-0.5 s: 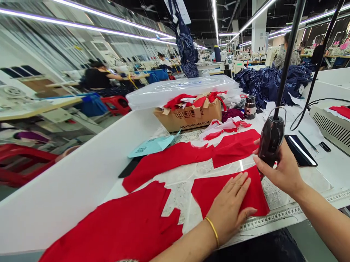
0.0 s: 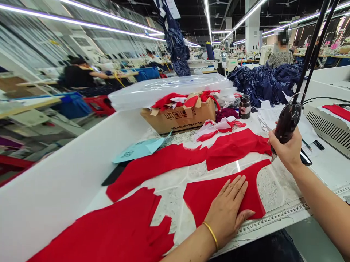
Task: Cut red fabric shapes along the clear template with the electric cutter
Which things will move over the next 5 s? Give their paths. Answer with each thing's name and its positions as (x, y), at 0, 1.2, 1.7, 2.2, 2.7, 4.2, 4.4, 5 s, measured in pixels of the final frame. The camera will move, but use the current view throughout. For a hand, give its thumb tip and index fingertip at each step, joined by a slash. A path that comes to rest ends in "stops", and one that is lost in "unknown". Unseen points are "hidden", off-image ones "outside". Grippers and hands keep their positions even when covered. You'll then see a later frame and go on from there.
black electric cutter: (287, 125) (303, 133) (304, 165) (306, 161) (305, 161) (300, 161) (296, 165) (244, 177)
left hand: (251, 211)/(251, 181) (257, 231)/(255, 193) (261, 243)/(256, 199) (249, 195)/(252, 184) (249, 164)/(249, 166) (240, 225)/(238, 190) (200, 218)/(216, 196) (189, 230)/(211, 203)
right hand: (269, 132)/(276, 126) (276, 138)/(283, 132) (264, 175)/(270, 170) (271, 171)/(276, 162) (276, 167)/(282, 156) (265, 172)/(273, 165) (264, 172)/(272, 159) (192, 204)/(203, 186)

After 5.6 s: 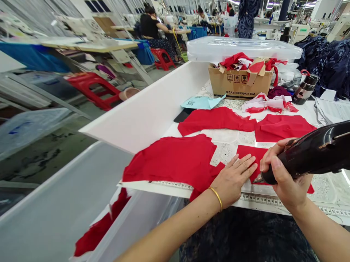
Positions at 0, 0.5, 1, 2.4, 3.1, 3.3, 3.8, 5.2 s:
black electric cutter: (312, 154) (324, 159) (339, 163) outside (277, 106) (273, 105) (272, 113) (285, 138)
left hand: (237, 179)/(258, 166) (236, 179)/(255, 166) (235, 178)/(253, 166) (237, 176)/(257, 166) (249, 183)/(255, 172) (255, 187)/(255, 173) (255, 189)/(255, 173) (254, 191)/(249, 182)
right hand: (267, 156)/(277, 146) (286, 156)/(297, 147) (302, 158)/(312, 150) (349, 162)/outside (247, 112)/(255, 107) (245, 111)/(252, 107) (243, 117)/(254, 110) (257, 140)/(265, 134)

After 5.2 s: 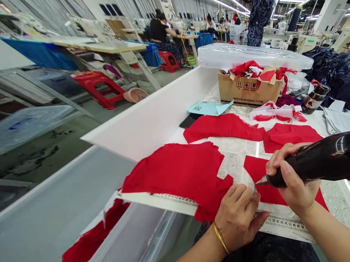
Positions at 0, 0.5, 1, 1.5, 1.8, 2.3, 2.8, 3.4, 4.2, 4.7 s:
black electric cutter: (316, 160) (324, 132) (313, 127) (338, 130) (347, 133) (347, 134) outside outside outside outside
left hand: (270, 213)/(261, 199) (273, 216)/(264, 191) (273, 214)/(263, 189) (271, 213)/(263, 187) (272, 213)/(263, 187) (272, 213)/(264, 187) (272, 210)/(269, 188) (306, 198)/(310, 187) (306, 198)/(309, 188) (302, 198)/(310, 189)
right hand: (281, 160)/(289, 152) (287, 133)/(295, 125) (277, 128)/(281, 129) (300, 130)/(306, 130) (310, 131)/(318, 128) (309, 132)/(316, 130) (323, 133)/(326, 132) (341, 133)/(344, 133) (348, 132)/outside outside

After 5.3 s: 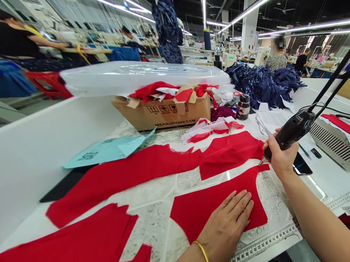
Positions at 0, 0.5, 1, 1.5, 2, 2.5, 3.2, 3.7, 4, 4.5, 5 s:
black electric cutter: (293, 131) (290, 130) (273, 144) stops
red fabric panel: (216, 204) (229, 207) (219, 223) outside outside outside (83, 259) outside stops
red fabric panel: (230, 153) (230, 153) (230, 153) (230, 153) (230, 153) (230, 153) (230, 153) (230, 153) (226, 175) (216, 198) (219, 192)
left hand: (247, 216)/(254, 202) (201, 193)/(206, 189) (190, 228)/(181, 244) outside outside unknown
right hand: (267, 135)/(274, 133) (268, 134)/(278, 134) (285, 162)/(316, 167) (216, 190)/(211, 191) (209, 200)/(216, 202) outside (220, 203)/(214, 195) (222, 203)/(218, 201) (222, 217)/(221, 218) (269, 181)/(262, 181) (269, 187)/(269, 193)

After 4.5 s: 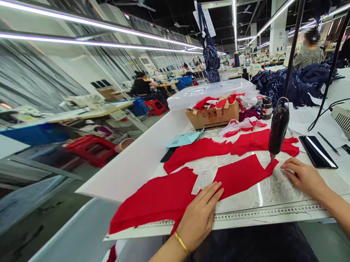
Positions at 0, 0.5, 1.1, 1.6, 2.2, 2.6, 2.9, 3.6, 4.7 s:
red fabric panel: (241, 175) (243, 172) (248, 171) (252, 172) (240, 177) (240, 177) (240, 177) hidden hidden
thin red fabric panel: (196, 151) (196, 151) (196, 151) (196, 151) (196, 151) (194, 152) (200, 151) (241, 174) (245, 172)
left hand: (209, 202)/(225, 189) (228, 194)/(231, 179) (231, 197)/(235, 179) (232, 199)/(234, 183) (212, 156)/(210, 152) (203, 161)/(201, 155) (207, 158)/(204, 153) (211, 177)/(215, 183) (216, 179)/(223, 181)
right hand: (284, 168)/(280, 169) (283, 171)/(284, 177) (296, 170)/(294, 163) (292, 175)/(293, 172) (228, 154)/(226, 156) (218, 148)/(218, 151) (228, 149)/(227, 150) (281, 173)/(280, 173) (297, 180)/(292, 180)

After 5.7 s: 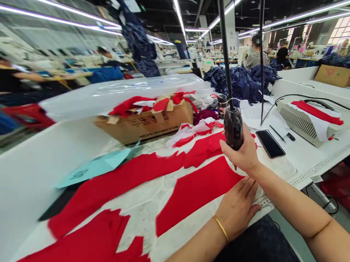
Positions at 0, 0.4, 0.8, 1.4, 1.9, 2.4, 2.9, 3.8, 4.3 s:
black electric cutter: (234, 128) (271, 132) (279, 135) (281, 136) (286, 132) (239, 121) (237, 120) (209, 161) (168, 170)
left hand: (263, 204)/(261, 185) (264, 208)/(261, 185) (267, 212)/(262, 186) (270, 216)/(264, 187) (258, 215)/(253, 184) (237, 197)/(230, 173) (239, 198)/(231, 174) (225, 232)/(207, 197) (225, 233)/(204, 200)
right hand: (222, 141)/(228, 134) (252, 143)/(259, 140) (256, 144)/(263, 143) (257, 145)/(265, 144) (259, 141)/(264, 137) (220, 129)/(227, 127) (215, 128)/(222, 123) (188, 150)/(205, 140) (111, 201)/(129, 189)

